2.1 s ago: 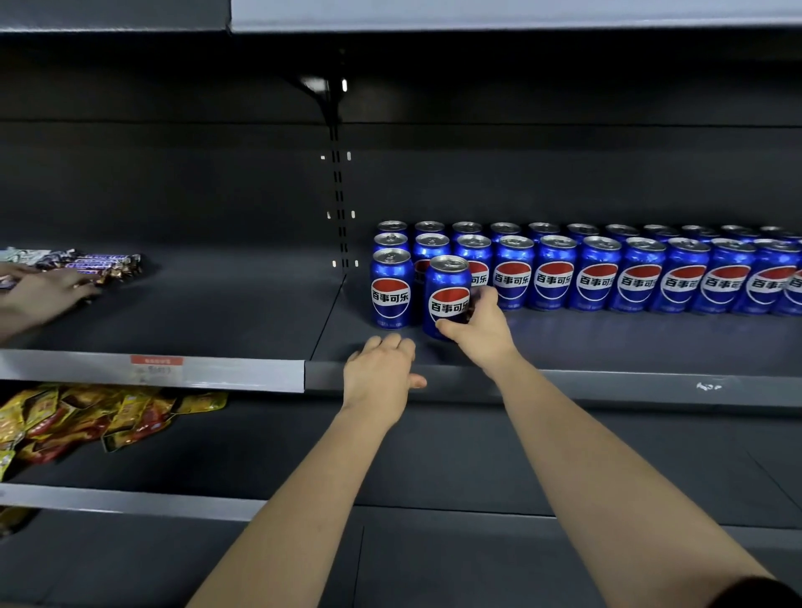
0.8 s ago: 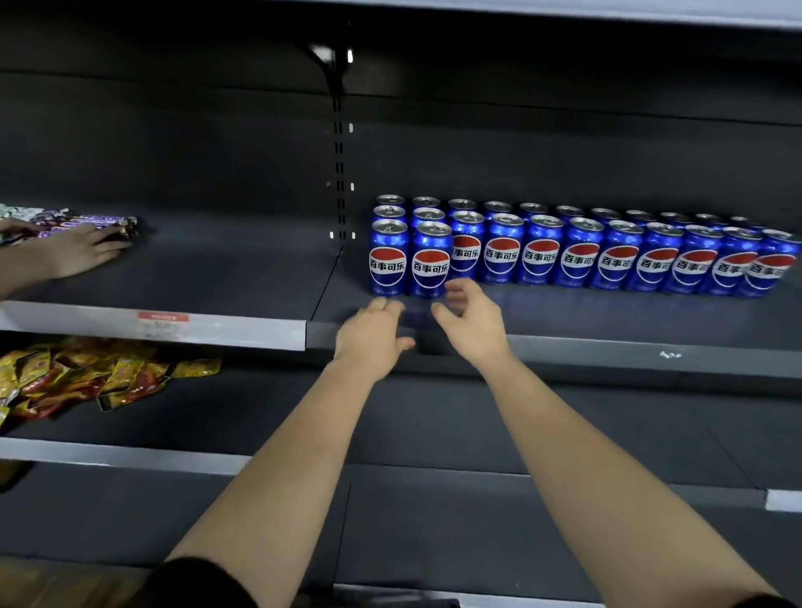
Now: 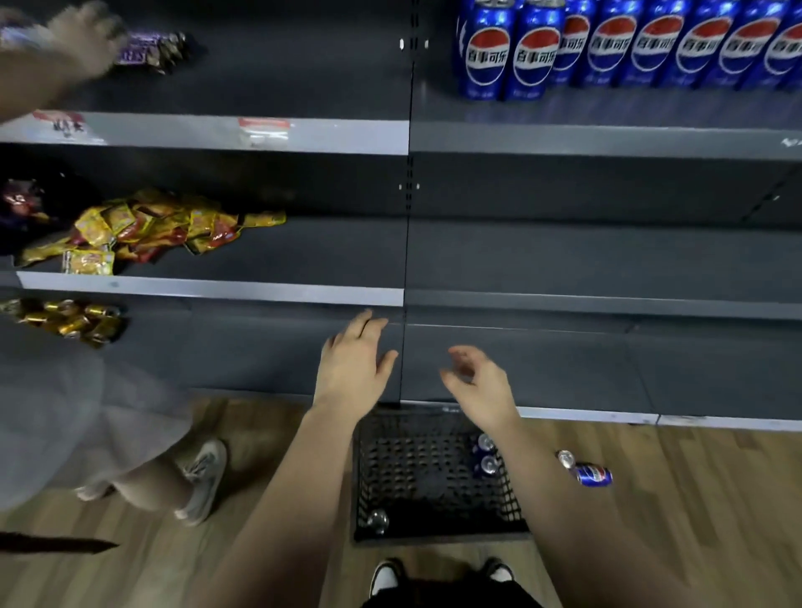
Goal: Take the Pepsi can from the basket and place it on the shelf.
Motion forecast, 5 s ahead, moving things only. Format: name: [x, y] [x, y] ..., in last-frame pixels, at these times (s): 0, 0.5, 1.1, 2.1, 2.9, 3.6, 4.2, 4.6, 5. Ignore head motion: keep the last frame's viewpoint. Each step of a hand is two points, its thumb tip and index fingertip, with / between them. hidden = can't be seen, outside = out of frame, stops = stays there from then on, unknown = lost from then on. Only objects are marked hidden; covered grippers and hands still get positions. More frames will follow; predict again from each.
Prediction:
blue Pepsi can: [377, 520] [377, 520] [377, 520] [379, 519] [376, 524] [382, 509] [414, 471] [500, 451] [599, 407]
left hand: [391, 349]/[383, 316] [421, 414]/[410, 379] [360, 465]/[352, 440] [343, 490]/[336, 470] [340, 493]/[333, 475] [347, 490]/[340, 472] [379, 468]/[373, 436] [493, 479]/[463, 407] [603, 461]/[546, 364]
right hand: [443, 373]/[447, 353] [486, 425]/[490, 403] [421, 493]/[421, 472] [386, 526]/[375, 502] [370, 514]/[368, 519] [385, 523]/[381, 500] [410, 489]/[412, 448] [496, 462]/[491, 413] [592, 369]/[599, 359]

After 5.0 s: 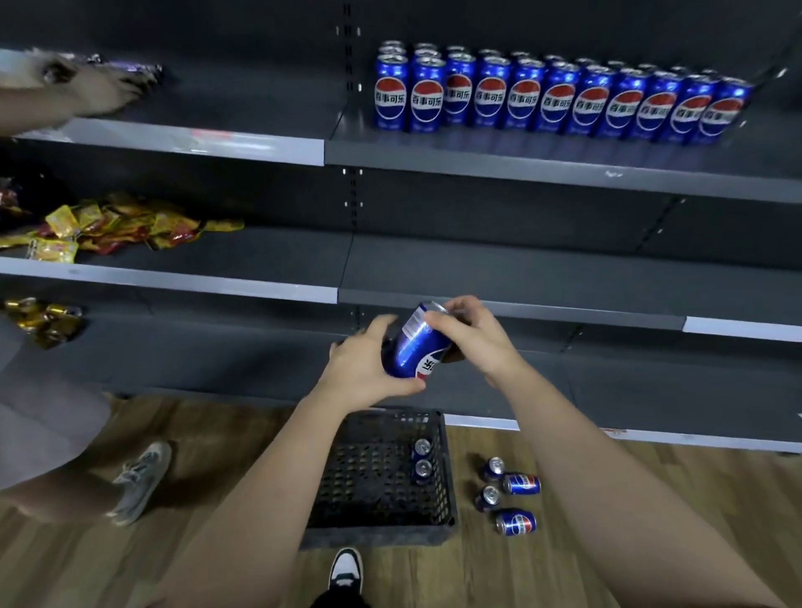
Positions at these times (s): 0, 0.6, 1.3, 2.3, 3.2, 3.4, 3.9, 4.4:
blue Pepsi can: [420, 341] [412, 259] [423, 136] [487, 107] [467, 99] stops
left hand: [426, 386]/[400, 320] [444, 250]/[417, 222] [433, 126]/[420, 117] [444, 137]/[440, 146] [443, 137]/[438, 147] [442, 139]/[438, 146] [442, 137]/[439, 144] [438, 151]/[431, 134]
right hand: [424, 318]/[437, 315] [410, 291]/[413, 260] [416, 165]/[433, 145] [468, 140]/[491, 107] [459, 129]/[478, 103] [457, 127]/[477, 101] [456, 126]/[476, 110] [477, 131]/[478, 122]

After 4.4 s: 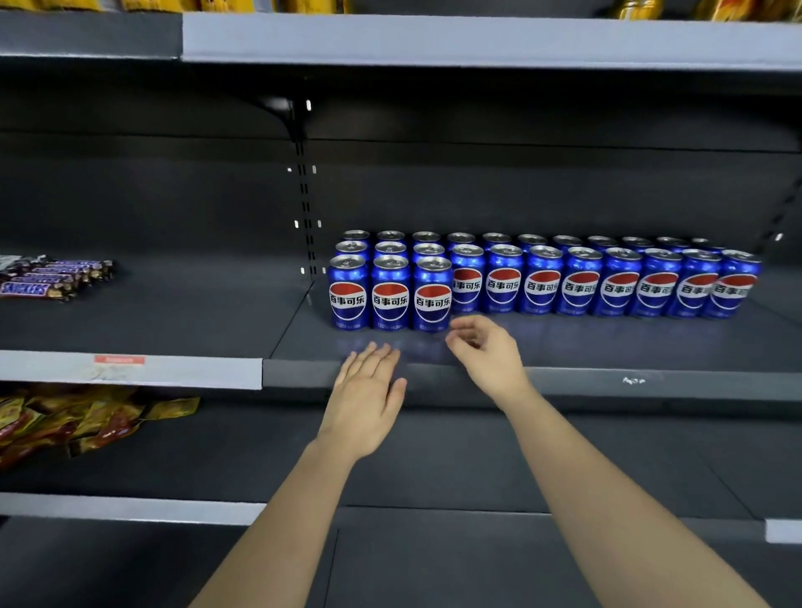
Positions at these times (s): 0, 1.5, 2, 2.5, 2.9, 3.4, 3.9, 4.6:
left hand: [402, 374]/[395, 343] outside outside outside outside outside outside outside/[361, 599]
right hand: [451, 340]/[452, 327] outside outside outside outside outside outside outside

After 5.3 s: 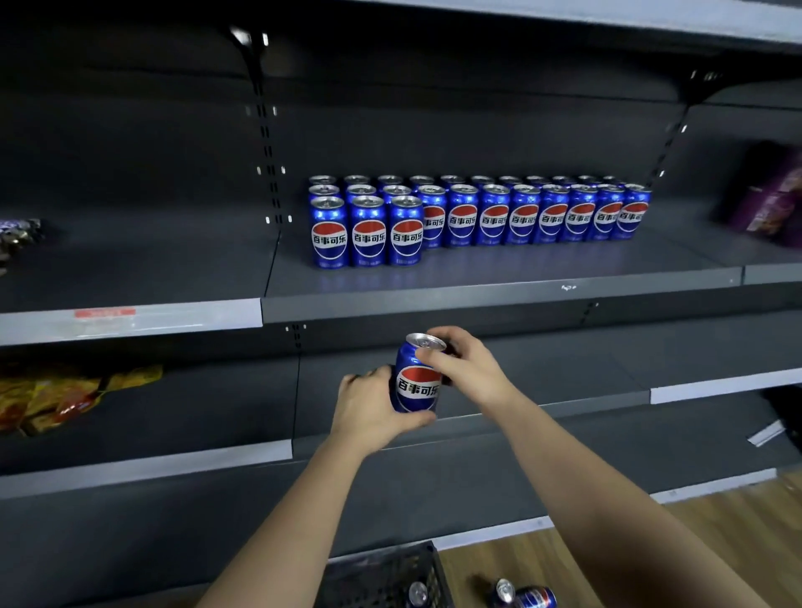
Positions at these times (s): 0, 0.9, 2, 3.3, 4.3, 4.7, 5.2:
blue Pepsi can: [419, 372] [468, 241] [449, 238] [442, 230] stops
left hand: [437, 412]/[405, 383] [444, 277]/[424, 262] [425, 273]/[413, 280] [422, 278]/[413, 276] [406, 452]/[397, 425] [392, 490]/[382, 464] [385, 530]/[374, 512]
right hand: [417, 355]/[422, 340] [461, 238]/[474, 213] [443, 262]/[464, 234] [451, 271]/[457, 246] [457, 462]/[463, 431] [459, 515]/[467, 484] [444, 567]/[449, 544]

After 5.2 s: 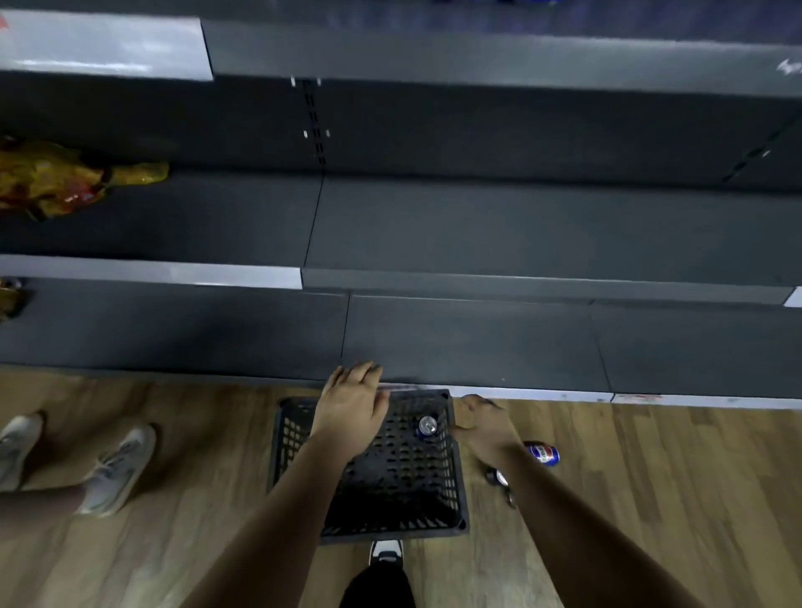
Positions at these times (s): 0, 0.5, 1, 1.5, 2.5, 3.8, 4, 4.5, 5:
blue Pepsi can: [426, 427] [426, 427] [420, 434] [422, 430] [416, 453] [579, 63] outside outside outside
left hand: [386, 383]/[380, 360] [388, 430]/[380, 416] [382, 440]/[379, 425] [387, 441]/[384, 427] [389, 453]/[386, 439] [588, 143]/[519, 107] [661, 66]/[582, 16] [643, 4]/outside outside/[572, 11]
right hand: [450, 428]/[462, 406] [419, 450]/[424, 438] [414, 443]/[421, 428] [419, 442]/[426, 413] [414, 453]/[418, 440] [550, 80]/[586, 31] [606, 20]/outside outside [633, 8]/outside

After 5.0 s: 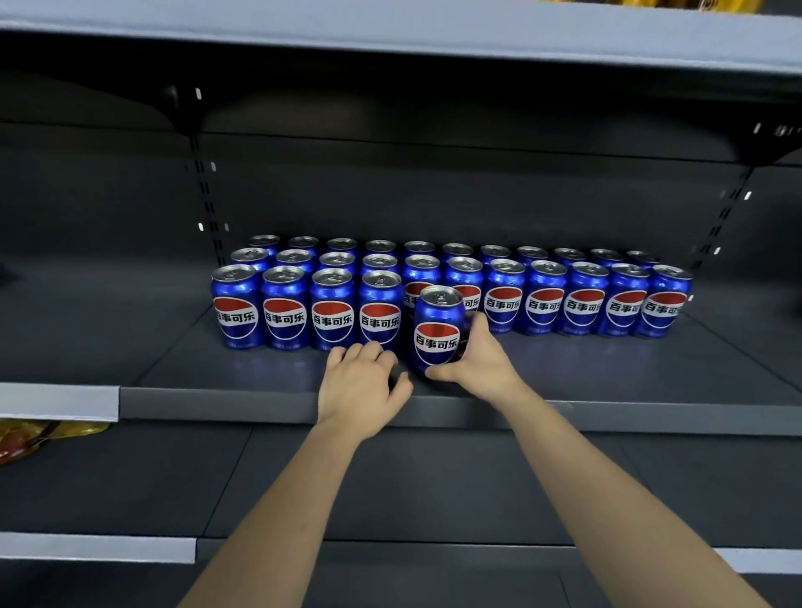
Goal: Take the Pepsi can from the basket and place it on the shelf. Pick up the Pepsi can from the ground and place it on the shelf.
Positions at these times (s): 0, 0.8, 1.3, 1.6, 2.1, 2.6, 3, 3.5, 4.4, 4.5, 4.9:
blue Pepsi can: [439, 331] [427, 314] [427, 313] [427, 312] [428, 316] [428, 316] [428, 316] [428, 316] hidden hidden hidden
left hand: [406, 372]/[395, 365] [401, 371]/[394, 359] [399, 372]/[394, 357] [402, 370]/[394, 358] [413, 409]/[402, 379] [444, 591]/[430, 531] outside outside outside outside outside
right hand: [424, 373]/[455, 323] [426, 355]/[445, 310] [429, 354]/[446, 322] [428, 354]/[447, 324] [462, 382]/[470, 353] [543, 561]/[546, 517] outside outside outside outside outside

